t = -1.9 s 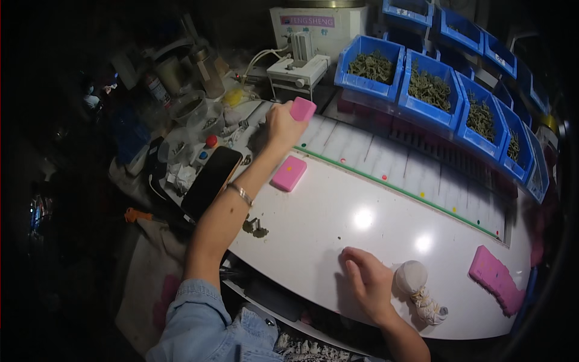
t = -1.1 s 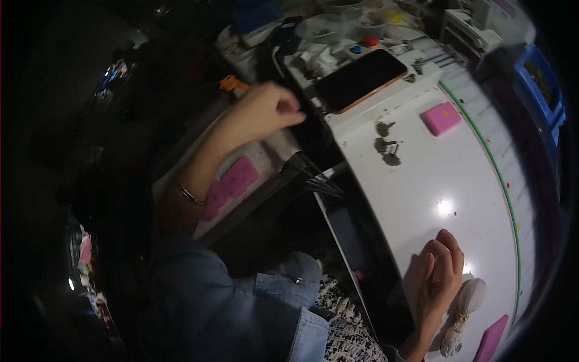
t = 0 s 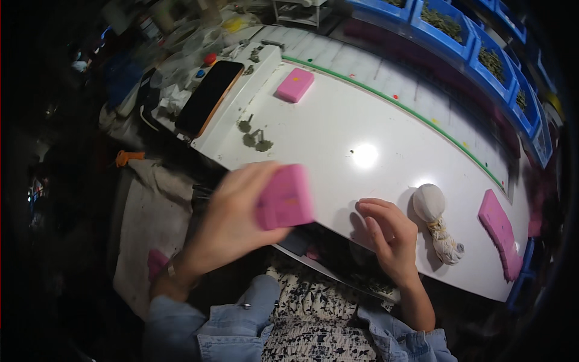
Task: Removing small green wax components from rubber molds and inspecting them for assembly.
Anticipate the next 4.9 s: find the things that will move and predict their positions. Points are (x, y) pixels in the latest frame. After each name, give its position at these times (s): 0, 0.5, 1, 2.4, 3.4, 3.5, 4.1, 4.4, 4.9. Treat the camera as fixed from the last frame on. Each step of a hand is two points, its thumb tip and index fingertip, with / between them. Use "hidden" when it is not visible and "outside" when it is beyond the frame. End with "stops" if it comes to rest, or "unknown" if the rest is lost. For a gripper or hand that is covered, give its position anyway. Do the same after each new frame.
small pink rubber mold with blue cavity: hidden (378, 194) (396, 221) (403, 228) (394, 227) (394, 227) (393, 230) (396, 232) (402, 232)
large pink rubber mold with handwriting: (285, 196) (349, 163) (346, 183) stops
left hand: (282, 221)/(283, 167) (368, 215)/(384, 168) (388, 233)/(401, 206) (394, 252)/(402, 201) (384, 226)/(387, 198) (384, 227)/(386, 199) (383, 229)/(384, 194) (385, 229)/(388, 196) (388, 232)/(392, 199)
right hand: (370, 220)/(369, 207) (400, 208)/(399, 189) (401, 229)/(411, 215) (403, 237)/(399, 241) (412, 236)/(397, 242) (413, 235)/(397, 243) (408, 244)/(395, 249) (403, 247)/(388, 244) (406, 248)/(407, 229)

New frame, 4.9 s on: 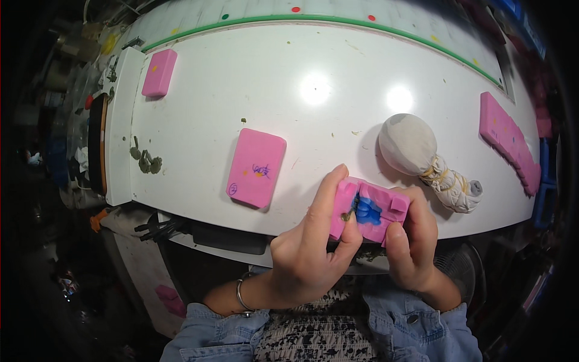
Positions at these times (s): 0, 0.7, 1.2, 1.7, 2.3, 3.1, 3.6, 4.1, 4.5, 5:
small pink rubber mold with blue cavity: (368, 211) (365, 207) (364, 208) (360, 207) (346, 207) (338, 205) (343, 206) (341, 208) stops
green wax component: (349, 214) (352, 220) (354, 216) (356, 213) (356, 209) (365, 209) (377, 211) (381, 212) stops
left hand: (347, 214)/(332, 170) (354, 227)/(335, 198) (355, 233)/(331, 205) (349, 224)/(330, 199) (324, 207)/(317, 170) (323, 210)/(308, 175) (324, 213)/(309, 178) (319, 213)/(307, 180) (315, 214)/(305, 181) (311, 213)/(303, 182)
right hand: (382, 231)/(377, 202) (367, 250)/(358, 212) (358, 254)/(350, 216) (379, 231)/(369, 216) (376, 228)/(374, 193) (374, 214)/(376, 189) (387, 215)/(389, 211) (395, 213)/(401, 211) (397, 215)/(402, 212) (397, 211)/(404, 210)

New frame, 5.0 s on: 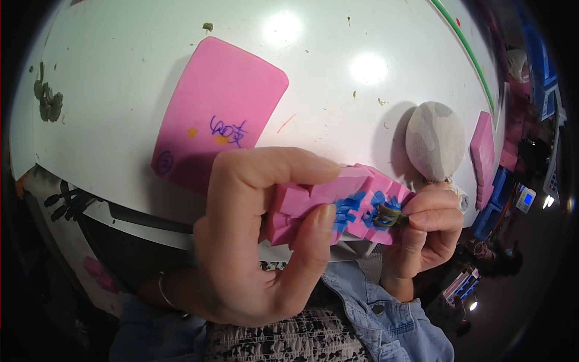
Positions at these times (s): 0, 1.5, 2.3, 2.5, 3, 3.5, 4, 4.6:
small pink rubber mold with blue cavity: (342, 206) (336, 188) (335, 193) (334, 194) (334, 192) (340, 194) (336, 195) (406, 222)
green wax component: (386, 214) (384, 216) (385, 215) (384, 214) (387, 217) (389, 219) (388, 221) (469, 267)
left hand: (308, 216)/(306, 164) (342, 232)/(360, 194) (344, 242)/(369, 180) (344, 242)/(369, 181) (341, 240)/(366, 180) (349, 249)/(366, 184) (349, 249)/(364, 184) (376, 252)/(401, 222)
right hand: (405, 216)/(415, 219) (371, 221)/(395, 202) (383, 217)/(400, 207) (385, 216)/(401, 208) (379, 233)/(408, 210) (379, 231)/(408, 226) (376, 238)/(407, 230) (481, 266)/(488, 247)

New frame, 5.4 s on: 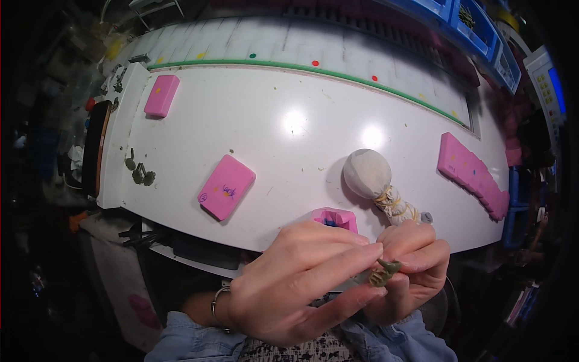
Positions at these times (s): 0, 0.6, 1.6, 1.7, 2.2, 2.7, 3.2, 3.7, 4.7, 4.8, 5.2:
green wax component: (384, 271) (385, 276) (378, 252) (375, 256) (373, 250) (378, 258) (374, 252) (375, 254) (383, 267) stops
left hand: (378, 293)/(369, 250) (384, 298)/(377, 268) (373, 275)/(364, 243) (370, 277)/(360, 245) (367, 270)/(357, 238) (368, 276)/(361, 248) (370, 275)/(353, 245) (368, 279)/(352, 246) (380, 290)/(368, 248) (380, 290)/(368, 248) (377, 292)/(368, 256)
right hand: (369, 281)/(401, 262) (366, 286)/(402, 276) (363, 268)/(393, 256) (362, 270)/(392, 260) (359, 265)/(388, 255) (367, 266)/(393, 256) (368, 266)/(386, 251) (373, 266)/(390, 252) (396, 282)/(406, 271) (395, 285)/(406, 271) (399, 288)/(406, 271)

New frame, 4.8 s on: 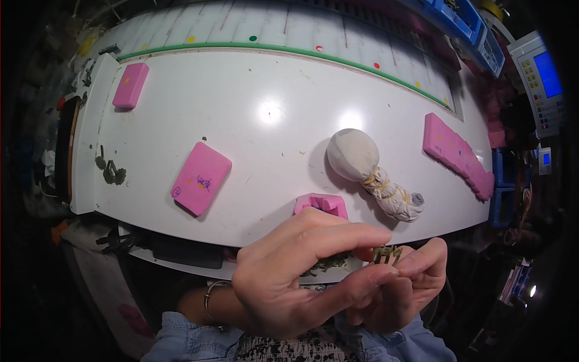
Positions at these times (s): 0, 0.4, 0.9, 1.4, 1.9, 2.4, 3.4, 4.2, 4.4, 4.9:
green wax component: (386, 255) (386, 258) (386, 259) (381, 254) (378, 242) (369, 232) (379, 288) (320, 265) (299, 265) (298, 249)
left hand: (384, 280)/(367, 235) (381, 282)/(368, 243) (379, 283)/(368, 245) (373, 281)/(363, 228) (358, 264)/(348, 214) (354, 264)/(355, 239) (373, 307)/(383, 297) (321, 282)/(319, 271) (300, 278)/(299, 268) (300, 270)/(295, 275)
right hand: (401, 273)/(409, 257) (407, 276)/(407, 256) (410, 274)/(403, 252) (402, 267)/(393, 247) (398, 253)/(399, 234) (368, 256)/(397, 239) (387, 297)/(377, 296) (340, 274)/(338, 276) (326, 273)/(318, 272) (324, 261)/(327, 249)

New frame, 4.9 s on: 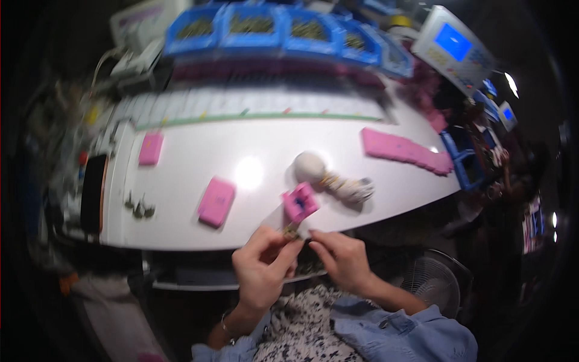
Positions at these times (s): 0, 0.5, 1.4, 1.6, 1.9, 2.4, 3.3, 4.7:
green wax component: (292, 233) (321, 222) (318, 141) (345, 98) hidden hidden hidden hidden
white cloth powder pouch: (328, 178) (328, 178) (328, 178) (328, 178) (328, 178) (328, 178) (328, 178) (333, 166)
left hand: (296, 240)/(294, 244) (324, 230)/(320, 226) (324, 153)/(320, 148) (301, 166)/(297, 163) (283, 204)/(274, 183) (287, 221)/(277, 204) (316, 207)/(307, 183) (314, 222)/(267, 168)
right hand: (315, 244)/(315, 236) (339, 234)/(335, 219) (330, 146)/(320, 143) (351, 96)/(347, 95) (373, 26)/(371, 26) (358, 23)/(357, 22) (326, 209)/(314, 190) (341, 182)/(321, 151)

